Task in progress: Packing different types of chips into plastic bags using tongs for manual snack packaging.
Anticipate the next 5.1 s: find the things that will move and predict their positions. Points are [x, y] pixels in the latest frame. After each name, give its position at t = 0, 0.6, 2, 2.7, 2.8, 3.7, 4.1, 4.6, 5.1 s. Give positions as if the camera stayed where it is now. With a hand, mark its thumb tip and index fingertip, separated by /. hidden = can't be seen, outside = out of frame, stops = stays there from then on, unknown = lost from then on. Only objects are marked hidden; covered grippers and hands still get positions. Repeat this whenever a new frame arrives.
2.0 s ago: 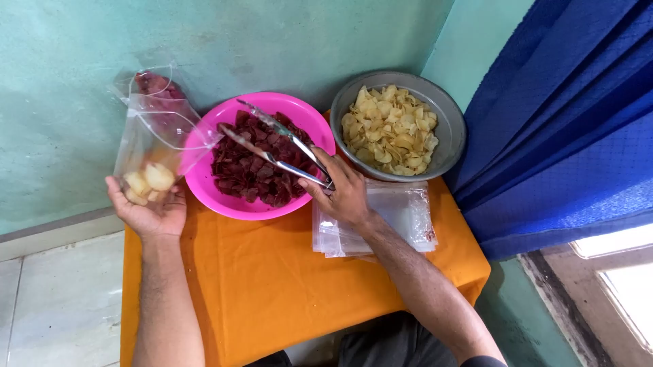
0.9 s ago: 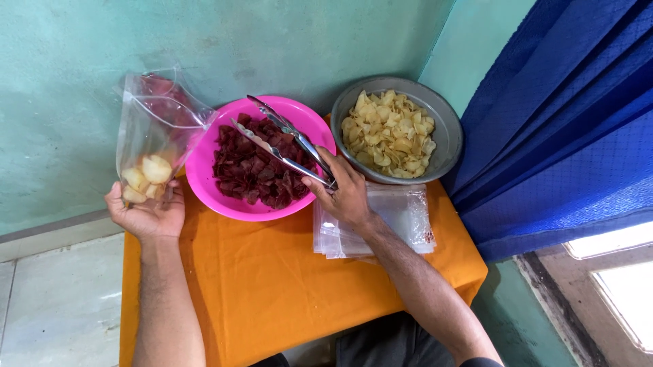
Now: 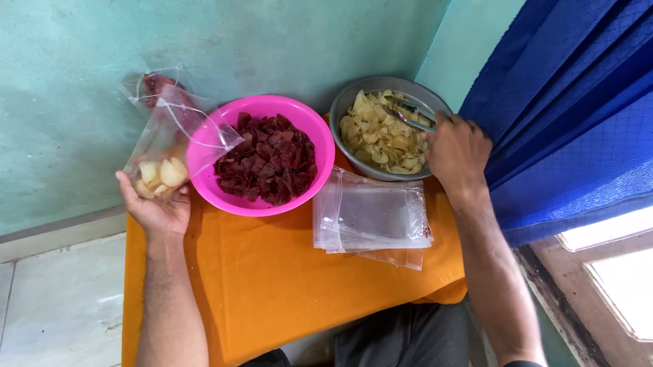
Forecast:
clear plastic bag of yellow chips: [178, 145] [177, 141] [175, 141] [196, 153] [196, 151] [212, 166] [209, 161] [177, 133] [177, 123]
metal tongs: [412, 113] [402, 121] [400, 131] [315, 147] [324, 139] [254, 168] [263, 153] [309, 109] [295, 131]
pale yellow chip: hidden hidden [351, 109] [237, 128] [242, 118] [178, 169] hidden hidden hidden
left hand: [112, 167]/[141, 158] [107, 169]/[144, 162] [104, 175]/[145, 159] [113, 173]/[155, 162] [114, 175]/[155, 163] [132, 171]/[145, 143] [128, 172]/[143, 144] [117, 167]/[145, 153] [164, 167]/[160, 154]
right hand: [425, 131]/[439, 118] [421, 142]/[427, 128] [423, 149]/[427, 132] [346, 169]/[347, 146] [350, 162]/[350, 139] [282, 174]/[274, 170] [299, 162]/[296, 164] [322, 145]/[333, 122] [311, 158]/[323, 133]

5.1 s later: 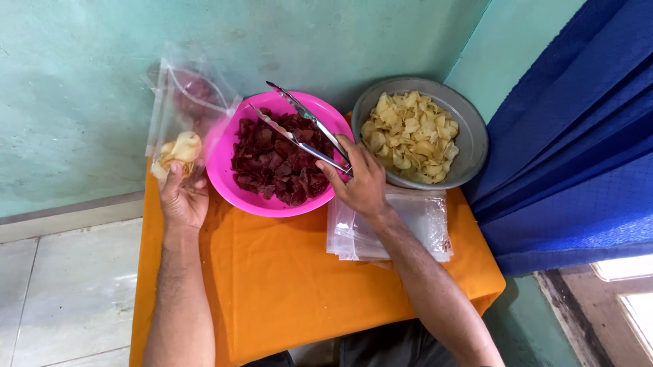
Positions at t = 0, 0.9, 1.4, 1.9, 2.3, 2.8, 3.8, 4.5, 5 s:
clear plastic bag of yellow chips: [189, 117] [198, 135] [203, 136] [203, 137] [207, 143] [207, 143] [206, 142] [209, 145] [209, 146]
left hand: [173, 161]/[170, 147] [143, 160]/[171, 147] [150, 161]/[175, 149] [150, 160]/[177, 149] [146, 162]/[175, 153] [148, 160]/[176, 154] [149, 157]/[178, 152] [151, 157]/[175, 153] [130, 161]/[170, 157]

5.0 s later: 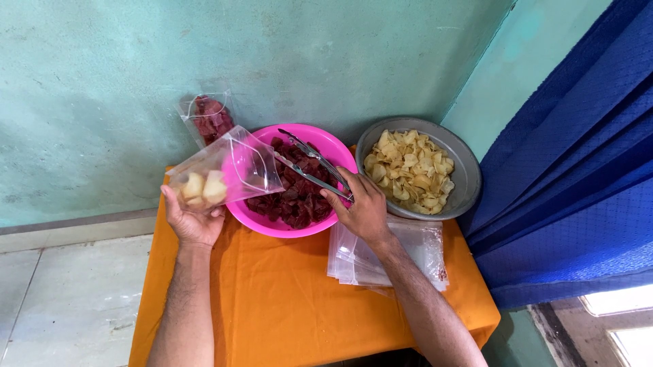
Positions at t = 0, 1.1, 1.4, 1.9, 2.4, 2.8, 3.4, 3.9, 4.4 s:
clear plastic bag of yellow chips: [227, 171] [217, 166] [205, 162] [209, 145] [229, 162] [224, 166] [233, 171] [228, 175] [230, 176]
left hand: [155, 181]/[190, 180] [152, 179]/[184, 182] [150, 180]/[182, 179] [170, 181]/[187, 171] [183, 180]/[190, 173] [172, 180]/[184, 174] [181, 183]/[171, 156] [180, 187]/[174, 158] [181, 191]/[173, 157]

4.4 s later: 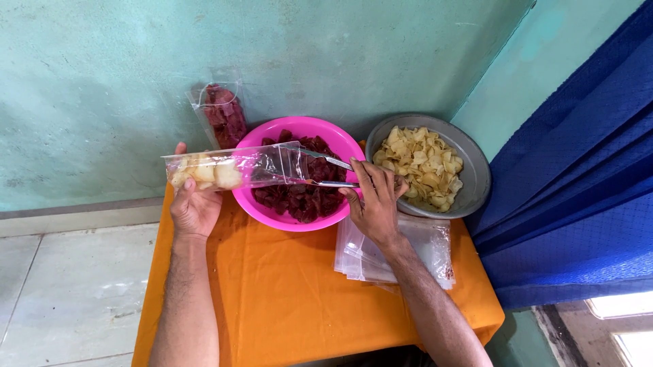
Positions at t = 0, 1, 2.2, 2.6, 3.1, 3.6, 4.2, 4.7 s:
left hand: [188, 181]/[180, 145] [183, 181]/[185, 149] [183, 181]/[180, 150] [179, 179]/[185, 158] [177, 178]/[188, 158] [182, 180]/[190, 156] [186, 184]/[178, 147] [188, 184]/[179, 149]

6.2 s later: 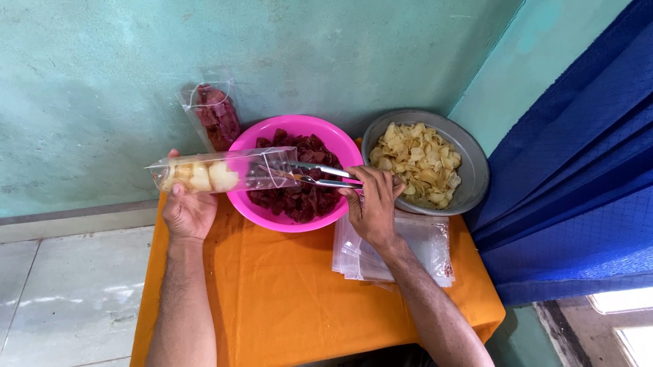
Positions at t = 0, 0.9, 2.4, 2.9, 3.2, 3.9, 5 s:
clear plastic bag of yellow chips: [227, 171] [228, 169] [228, 172] [227, 173] [230, 173] [231, 187] [212, 155]
metal tongs: [320, 175] [322, 170] [312, 175] [312, 178] [312, 178] [313, 194] [398, 135]
left hand: [181, 187]/[171, 152] [150, 168]/[185, 168] [147, 177]/[162, 152] [151, 179]/[159, 151] [155, 177]/[165, 151] [156, 178]/[171, 154] [143, 169]/[168, 162]
right hand: [341, 186]/[347, 169] [338, 186]/[352, 160] [333, 189]/[341, 165] [332, 195]/[337, 169] [330, 192]/[341, 166] [327, 198]/[336, 175] [410, 160]/[425, 139]

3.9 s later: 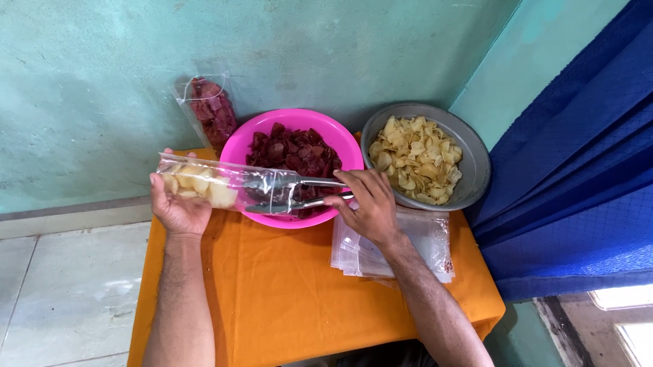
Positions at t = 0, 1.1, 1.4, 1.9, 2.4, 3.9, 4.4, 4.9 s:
clear plastic bag of yellow chips: [228, 185] [207, 152] [217, 156] [221, 157] [226, 161] [224, 157] [219, 153] [227, 159]
metal tongs: [311, 192] [399, 130] [416, 148] [422, 154] [365, 174] [351, 130] [334, 140] [311, 154]
small yellow chip: hidden hidden hidden hidden [317, 186] [292, 149] [266, 133] [243, 152]
left hand: [150, 177]/[165, 151] [136, 167]/[163, 159] [138, 163]/[166, 154] [147, 170]/[172, 155] [149, 166]/[175, 159] [154, 167]/[180, 155] [140, 167]/[162, 152] [151, 165]/[169, 149]
right hand: [325, 196]/[335, 172] [410, 156]/[426, 135] [435, 164]/[437, 144] [448, 172]/[454, 153] [382, 191]/[391, 168] [376, 134]/[375, 114] [357, 154]/[362, 135] [335, 168]/[335, 146]

